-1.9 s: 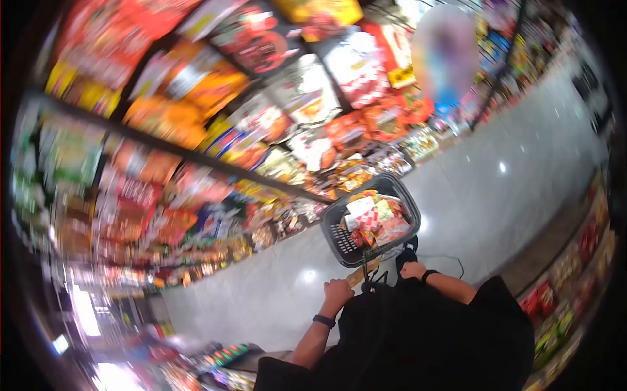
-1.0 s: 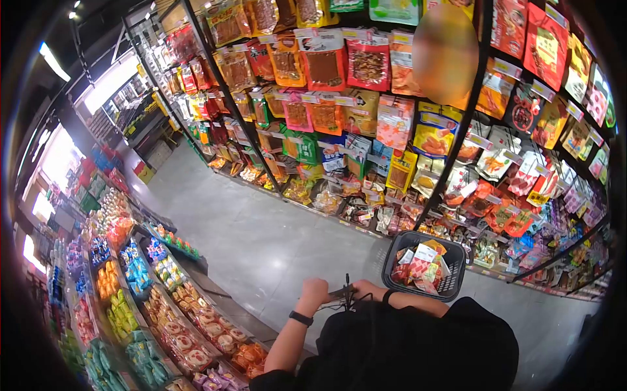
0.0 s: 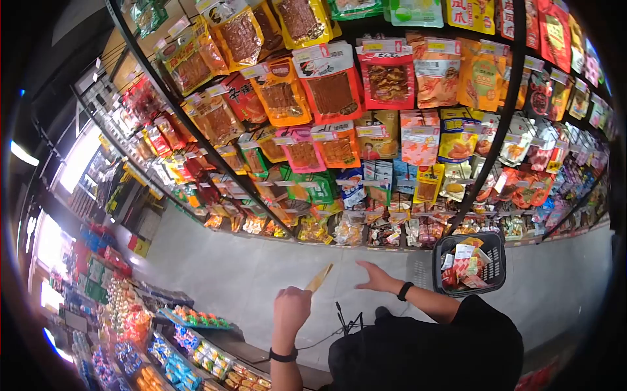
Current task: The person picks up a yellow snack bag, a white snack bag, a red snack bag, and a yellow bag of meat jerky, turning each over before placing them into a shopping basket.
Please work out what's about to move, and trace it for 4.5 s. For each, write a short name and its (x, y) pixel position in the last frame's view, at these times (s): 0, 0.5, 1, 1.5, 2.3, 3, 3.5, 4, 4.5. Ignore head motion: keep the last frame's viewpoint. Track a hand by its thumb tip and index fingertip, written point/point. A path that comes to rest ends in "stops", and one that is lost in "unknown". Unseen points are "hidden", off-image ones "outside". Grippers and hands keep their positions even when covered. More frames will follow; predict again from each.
yellow snack bag: (318, 279) (328, 281) (400, 258) (401, 255) (391, 242) (357, 224) (359, 231) stops
left hand: (309, 297)/(308, 299) (296, 270)/(294, 259) (365, 284)/(367, 263) (381, 276)/(382, 278) (365, 245)/(381, 243) (361, 226)/(393, 231) (355, 234)/(389, 238) (366, 228)/(402, 235) (360, 233)/(394, 237)
right hand: (356, 288)/(357, 262) (358, 296)/(356, 288) (416, 291)/(411, 286) (418, 287)/(412, 283) (390, 290)/(395, 271) (344, 290)/(340, 263) (352, 292)/(348, 265) (356, 289)/(360, 260) (354, 293)/(357, 263)

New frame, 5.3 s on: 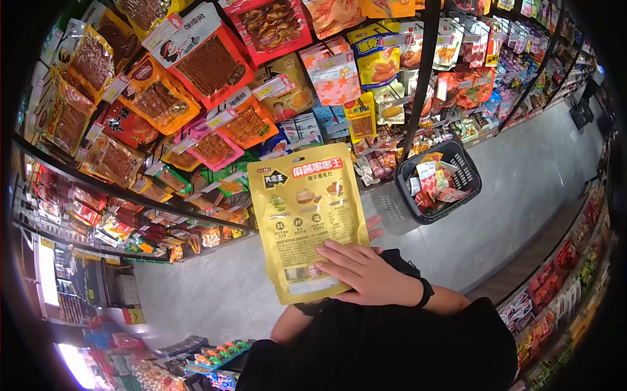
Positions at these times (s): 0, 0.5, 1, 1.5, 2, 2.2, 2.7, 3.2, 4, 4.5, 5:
yellow snack bag: (309, 222) (309, 223) (311, 231) (281, 202) (250, 159) (263, 142) (283, 119) (287, 116) (289, 111) (285, 101) (288, 97)
right hand: (339, 297)/(321, 264) (340, 297)/(322, 264) (334, 299)/(323, 262) (307, 217)/(302, 222) (268, 175)/(271, 173) (287, 160)/(287, 160) (316, 129)/(313, 132) (318, 119)/(314, 126) (319, 116)/(316, 122) (305, 96)/(302, 100) (313, 117)/(319, 109)

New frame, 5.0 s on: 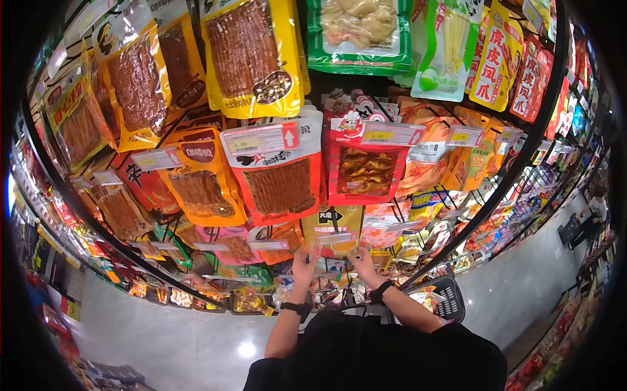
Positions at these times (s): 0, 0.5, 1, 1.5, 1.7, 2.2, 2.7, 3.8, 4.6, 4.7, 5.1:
pink and white snack bag: (435, 323) (435, 323) (435, 323) (435, 323) (435, 323) (435, 323) (435, 323) (445, 316) (479, 332) (475, 350) outside
left hand: (316, 255)/(310, 249) (318, 328)/(319, 324) (303, 376)/(303, 373) (379, 385)/(379, 383) (410, 381)/(408, 381) (448, 341)/(445, 344) (448, 342)/(444, 344) (444, 314)/(446, 314) (483, 340)/(479, 341) (479, 356)/(476, 358) outside
right hand: (349, 255)/(355, 246) (364, 334)/(372, 328) outside outside outside (473, 375)/(469, 379) (488, 345)/(484, 344) (504, 328)/(503, 329) (481, 333)/(479, 333) (474, 338)/(471, 338) (438, 357)/(435, 357)

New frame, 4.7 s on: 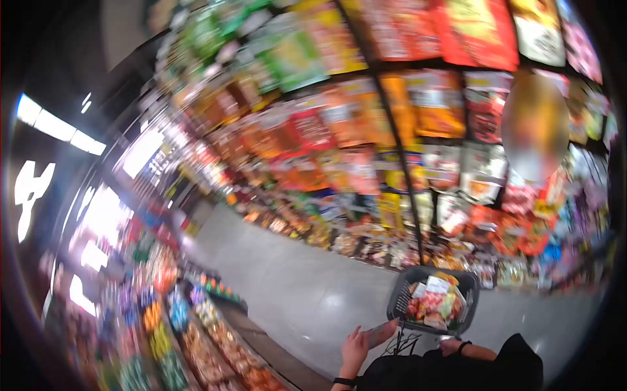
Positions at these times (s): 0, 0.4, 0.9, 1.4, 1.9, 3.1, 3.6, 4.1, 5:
pink and white snack bag: (380, 333) (281, 325) (283, 310) (244, 259) (235, 246) (227, 224) (238, 232) (227, 248) (222, 237)
left hand: (367, 335)/(366, 334) (265, 342)/(263, 340) (231, 298)/(233, 296) (221, 242)/(216, 235) (223, 247)/(226, 244) (207, 235)/(212, 228) (215, 239)/(223, 232) (206, 248)/(210, 245) (201, 243)/(206, 239)
right hand: (437, 353)/(437, 352) (385, 335)/(385, 334) (289, 293)/(283, 307) (241, 247)/(232, 262) (231, 240)/(233, 236) (212, 229)/(217, 229) (213, 238)/(219, 237) (206, 253)/(212, 254) (203, 244)/(207, 244)

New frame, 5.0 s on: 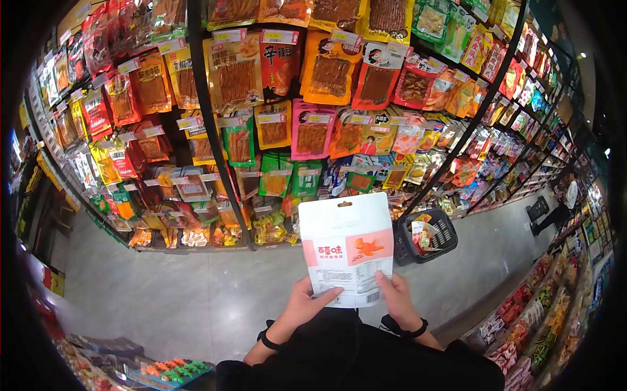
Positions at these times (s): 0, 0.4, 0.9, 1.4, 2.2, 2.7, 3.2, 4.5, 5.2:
pink and white snack bag: (348, 250) (384, 228) (415, 212) (444, 196) (418, 149) (424, 143) (423, 140) (407, 138) (408, 138)
left hand: (339, 291)/(337, 274) (371, 294)/(348, 248) (402, 233)/(405, 234) (433, 202)/(431, 203) (417, 154)/(413, 153) (416, 156)/(413, 154) (416, 151)/(413, 150) (404, 144)/(400, 141) (423, 184)/(419, 185)
right hand: (379, 275)/(367, 274) (400, 265)/(390, 261) (410, 260)/(412, 242) (458, 228)/(457, 217) (447, 170)/(444, 168) (441, 144)/(438, 137) (436, 141)/(434, 135) (438, 161)/(435, 159) (478, 215)/(473, 212)

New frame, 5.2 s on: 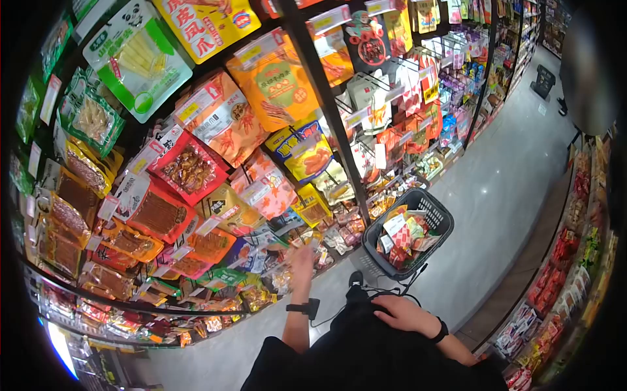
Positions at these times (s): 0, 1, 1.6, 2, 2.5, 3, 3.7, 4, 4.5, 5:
white and red chicken wing snack bag: (425, 242) (425, 242) (425, 242) (426, 243) (424, 242) (425, 257) (329, 368) (335, 381) (293, 365) (270, 369)
left hand: (311, 251)/(310, 250) (408, 278)/(405, 278) (435, 244)/(432, 239) (432, 243)/(430, 243) (430, 241)/(426, 244) (427, 260)/(424, 262) outside outside/(304, 390) outside (262, 390)/(262, 381)
right hand: (377, 313)/(375, 300) (474, 285)/(474, 279) (486, 263)/(486, 259) (486, 265)/(485, 262) (486, 267)/(485, 262) (466, 275)/(466, 273) (374, 341)/(349, 339) (354, 379)/(346, 382) (297, 364)/(297, 369) (266, 368)/(259, 374)

